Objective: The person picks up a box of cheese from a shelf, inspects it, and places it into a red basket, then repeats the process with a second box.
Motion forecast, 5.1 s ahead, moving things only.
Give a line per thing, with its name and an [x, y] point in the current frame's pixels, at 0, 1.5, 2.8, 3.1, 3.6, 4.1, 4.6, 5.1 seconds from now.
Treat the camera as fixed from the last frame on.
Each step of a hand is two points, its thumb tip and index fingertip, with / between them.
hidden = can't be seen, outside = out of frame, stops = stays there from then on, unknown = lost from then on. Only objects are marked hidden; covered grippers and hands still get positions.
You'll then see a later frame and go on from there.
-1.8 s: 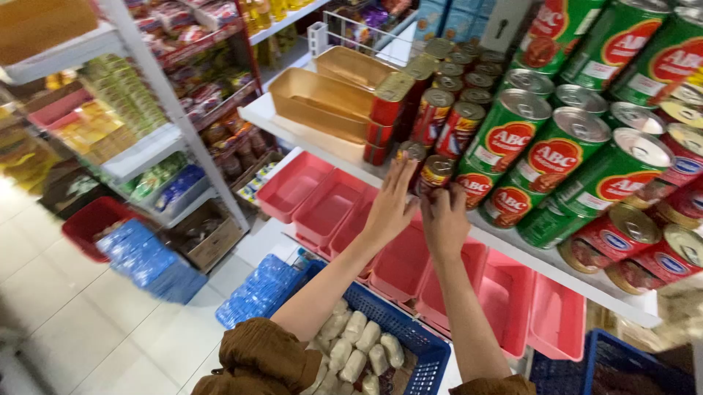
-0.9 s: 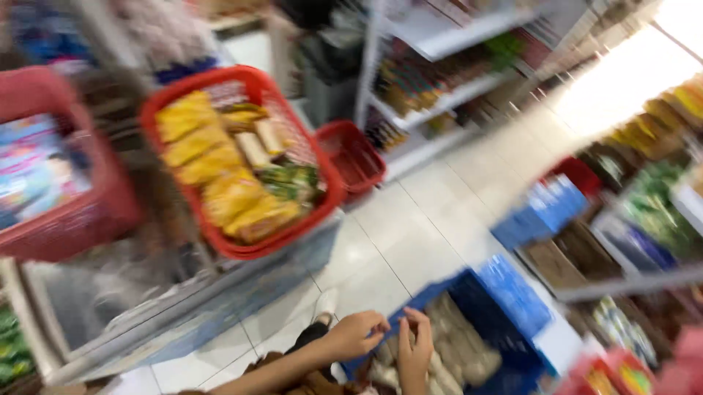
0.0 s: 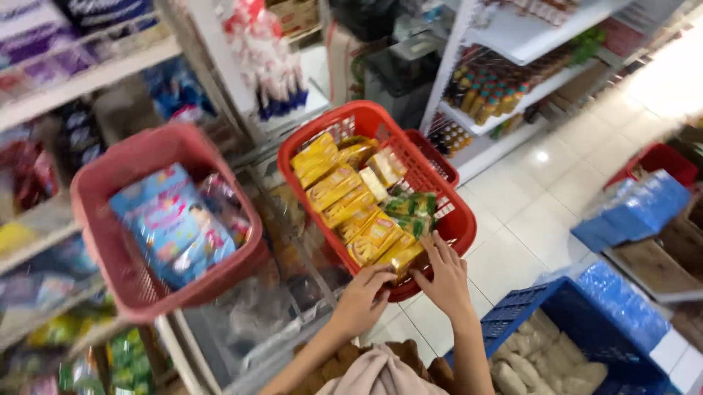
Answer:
yellow Prochiz cheese box: [402, 253] [583, 182] outside outside outside outside outside outside
left hand: [385, 297]/[391, 279] [548, 181]/[571, 197] outside outside outside outside outside outside
right hand: [416, 276]/[425, 241] [578, 221]/[577, 195] outside outside outside outside outside outside

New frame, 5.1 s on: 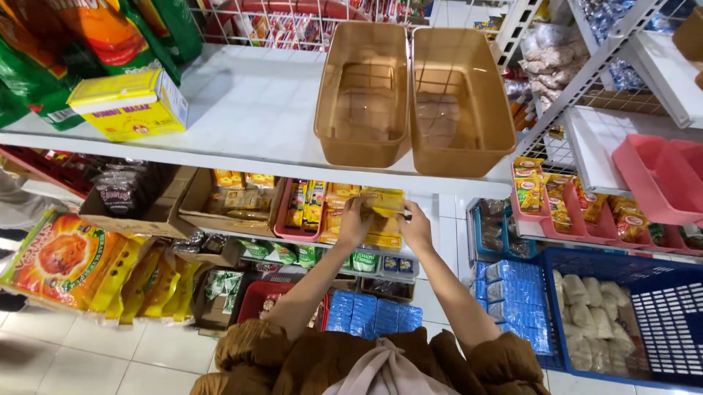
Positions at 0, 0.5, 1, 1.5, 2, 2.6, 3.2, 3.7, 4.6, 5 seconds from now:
yellow Prochiz cheese box: [382, 204] [385, 219] [379, 230] stops
left hand: [371, 216]/[367, 195] [374, 235]/[373, 208] [369, 248]/[362, 219] [541, 372]/[554, 350] outside outside outside outside outside outside
right hand: [395, 214]/[401, 201] [398, 229]/[399, 213] [461, 324]/[476, 311] outside outside outside outside unknown

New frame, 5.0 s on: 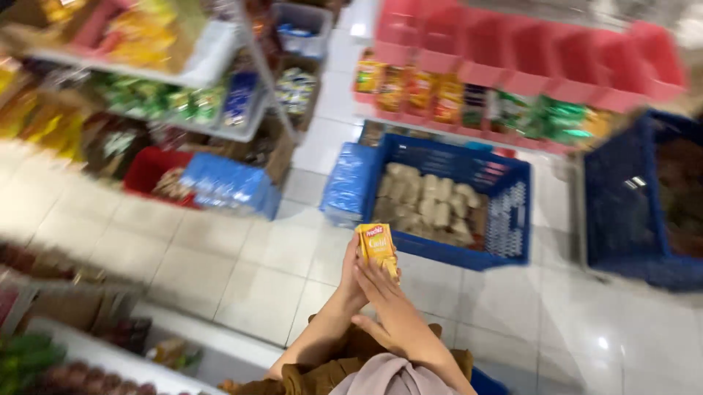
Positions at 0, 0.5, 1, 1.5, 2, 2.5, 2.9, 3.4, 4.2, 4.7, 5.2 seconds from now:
yellow Prochiz cheese box: [378, 251] [218, 282] [91, 194] [98, 134] [113, 80] [133, 56] [154, 33] [154, 27] [169, 35] [169, 35] hidden
left hand: [355, 234]/[387, 241] [233, 260]/[248, 240] [103, 212]/[119, 194] [109, 150]/[118, 144] [120, 100]/[123, 88] [148, 79]/[147, 69] [156, 58]/[154, 38] [151, 59]/[146, 31] [189, 152]/[201, 143] [238, 232]/[255, 227] [311, 292]/[325, 297]
right hand: [354, 316]/[357, 265] [216, 283]/[199, 245] [145, 207]/[129, 199] [137, 156]/[140, 142] [136, 107]/[141, 83] [139, 74]/[145, 52] [169, 52]/[169, 35] [170, 46]/[172, 37] [241, 187]/[254, 179] [274, 268]/[289, 262] [331, 328]/[346, 330]

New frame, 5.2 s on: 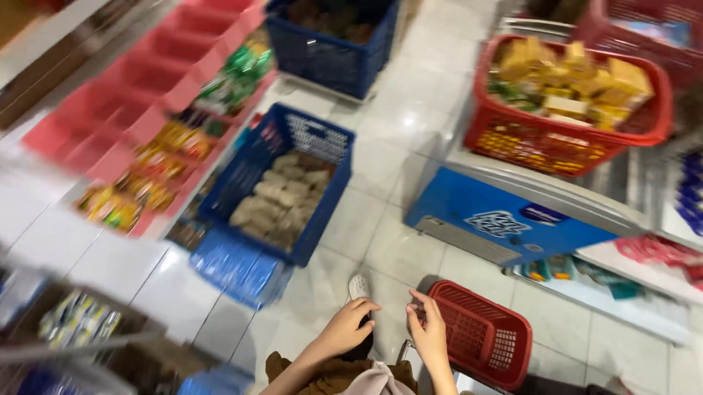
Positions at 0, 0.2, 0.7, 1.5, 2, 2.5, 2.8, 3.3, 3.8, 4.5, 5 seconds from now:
yellow Prochiz cheese box: [577, 64] [577, 64] [577, 64] [567, 84] [540, 83] [453, 134] [403, 157] [308, 269] outside outside outside
left hand: [372, 325]/[379, 310] [407, 280]/[415, 267] [443, 220]/[451, 212] [501, 134]/[507, 112] [491, 104]/[495, 106] [434, 145]/[457, 149] [388, 162]/[405, 150] [288, 294]/[293, 261] outside outside outside
right hand: [408, 308]/[411, 293] [442, 277]/[445, 267] [477, 227]/[478, 217] [542, 103]/[572, 93] [556, 84]/[560, 68] [467, 112]/[452, 105] [419, 119]/[415, 93] [367, 273]/[340, 287] outside outside outside

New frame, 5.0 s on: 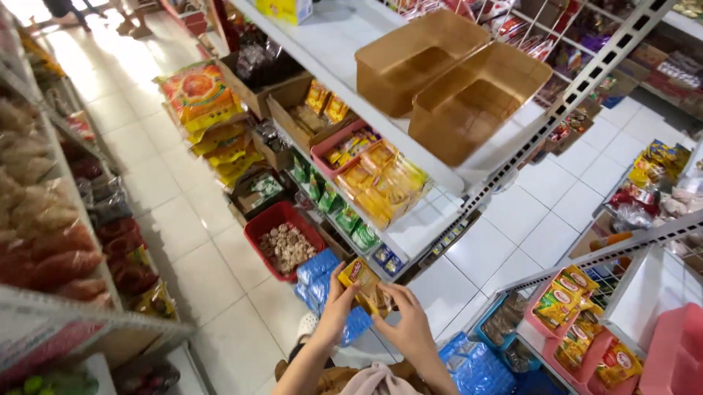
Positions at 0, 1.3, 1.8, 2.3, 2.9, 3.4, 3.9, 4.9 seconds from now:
yellow Prochiz cheese box: [366, 286] [381, 188] [387, 189] [385, 196] stops
left hand: [354, 284]/[346, 264] [372, 205]/[386, 174] [378, 205]/[391, 170] [371, 218]/[377, 181] outside outside outside unknown
right hand: [376, 317]/[382, 285] [382, 200]/[395, 181] [389, 202]/[404, 182] [377, 221]/[401, 200] outside outside outside unknown

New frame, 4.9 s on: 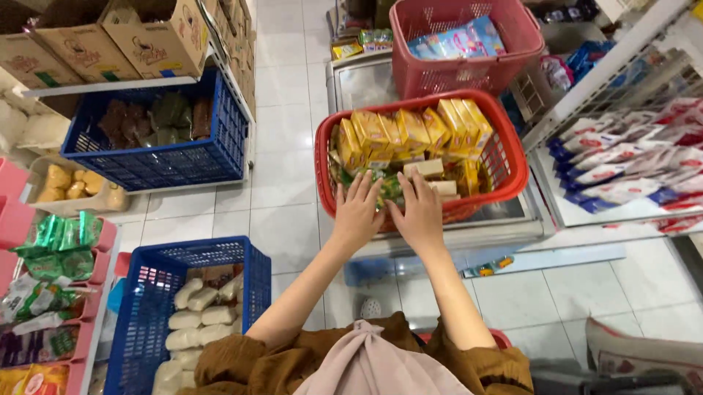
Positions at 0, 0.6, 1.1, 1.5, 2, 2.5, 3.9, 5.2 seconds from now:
yellow Prochiz cheese box: [412, 129] [412, 129] [405, 113] [412, 150] [297, 258] outside outside hidden
left hand: [380, 211]/[378, 179] [392, 177]/[389, 153] [384, 178]/[379, 148] [396, 175]/[381, 141] [297, 255]/[289, 242] outside outside outside
right hand: [388, 202]/[401, 173] [410, 156]/[415, 133] [410, 152]/[400, 134] [431, 157]/[431, 143] [321, 229]/[317, 210] outside outside outside

